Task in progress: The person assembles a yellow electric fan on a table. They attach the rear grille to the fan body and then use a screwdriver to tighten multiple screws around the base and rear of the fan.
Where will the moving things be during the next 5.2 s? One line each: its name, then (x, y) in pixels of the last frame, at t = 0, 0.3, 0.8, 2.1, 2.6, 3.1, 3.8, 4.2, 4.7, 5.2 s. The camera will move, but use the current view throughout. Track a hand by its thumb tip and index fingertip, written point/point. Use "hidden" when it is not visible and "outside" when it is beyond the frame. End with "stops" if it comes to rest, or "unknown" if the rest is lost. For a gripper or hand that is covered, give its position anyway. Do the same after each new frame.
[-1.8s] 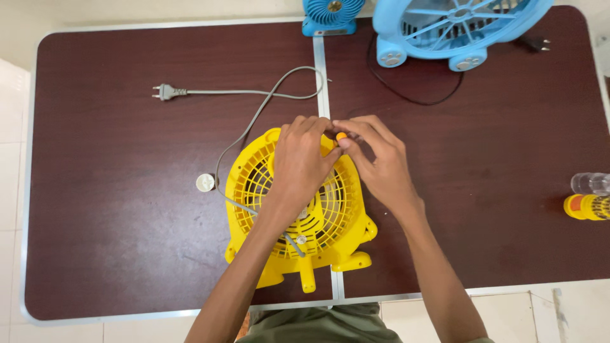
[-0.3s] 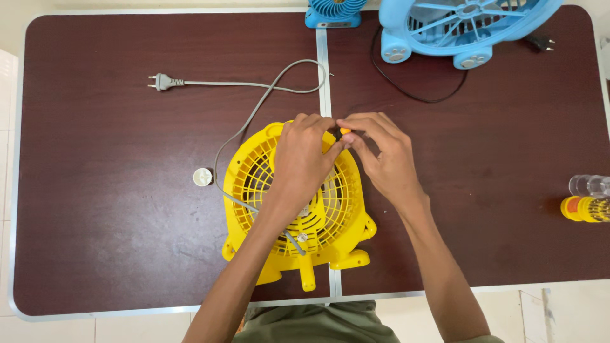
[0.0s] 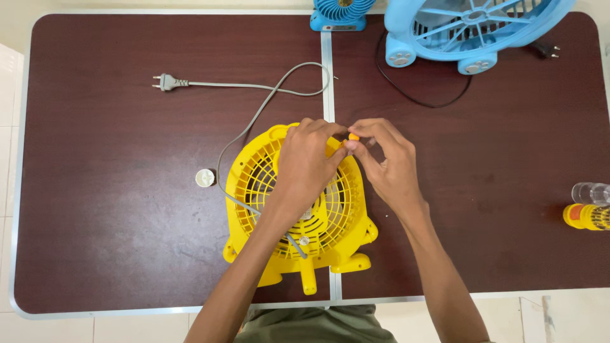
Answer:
black screwdriver with orange cap: (352, 138) (351, 139) (348, 141) (350, 141) (350, 138) (350, 140) (352, 140) (355, 139) (338, 109) (289, 76)
left hand: (353, 146)/(344, 131) (348, 148)/(345, 133) (347, 151)/(340, 134) (350, 150)/(345, 130) (347, 150)/(351, 130) (353, 150)/(344, 130) (347, 149)/(352, 131) (351, 149)/(345, 133) (345, 123)/(333, 102) (295, 87)/(285, 71)
right hand: (348, 141)/(354, 129) (345, 142)/(356, 134) (350, 146)/(348, 131) (354, 146)/(352, 128) (345, 141)/(358, 134) (355, 146)/(351, 128) (345, 145)/(362, 138) (350, 148)/(354, 126) (364, 104)/(364, 97) (336, 74)/(336, 66)

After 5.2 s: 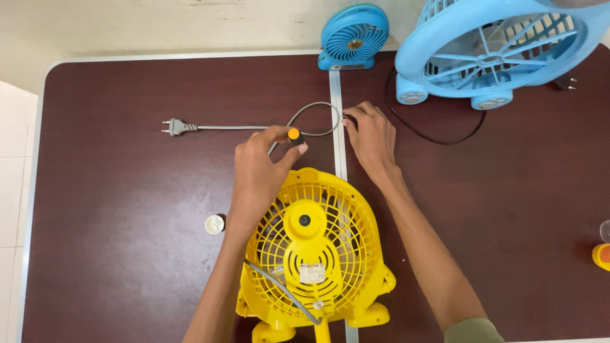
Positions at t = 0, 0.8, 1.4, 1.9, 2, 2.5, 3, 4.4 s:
black screwdriver with orange cap: (295, 137) (288, 136) (283, 139) (283, 141) (283, 141) (284, 141) (283, 143) (278, 144)
small silver screw: (345, 116) (305, 158) (304, 163) (302, 165) (302, 166) (300, 156) hidden hidden
left hand: (302, 148)/(291, 131) (296, 146)/(284, 132) (291, 148)/(279, 133) (290, 152)/(280, 136) (290, 151)/(279, 136) (290, 151)/(279, 135) (290, 153)/(278, 137) (286, 153)/(275, 140)
right hand: (345, 121)/(345, 112) (310, 160)/(306, 153) (312, 167)/(308, 160) (311, 167)/(304, 163) (311, 166)/(303, 161) (306, 156)/(303, 150) (310, 169)/(300, 166) (311, 171)/(303, 166)

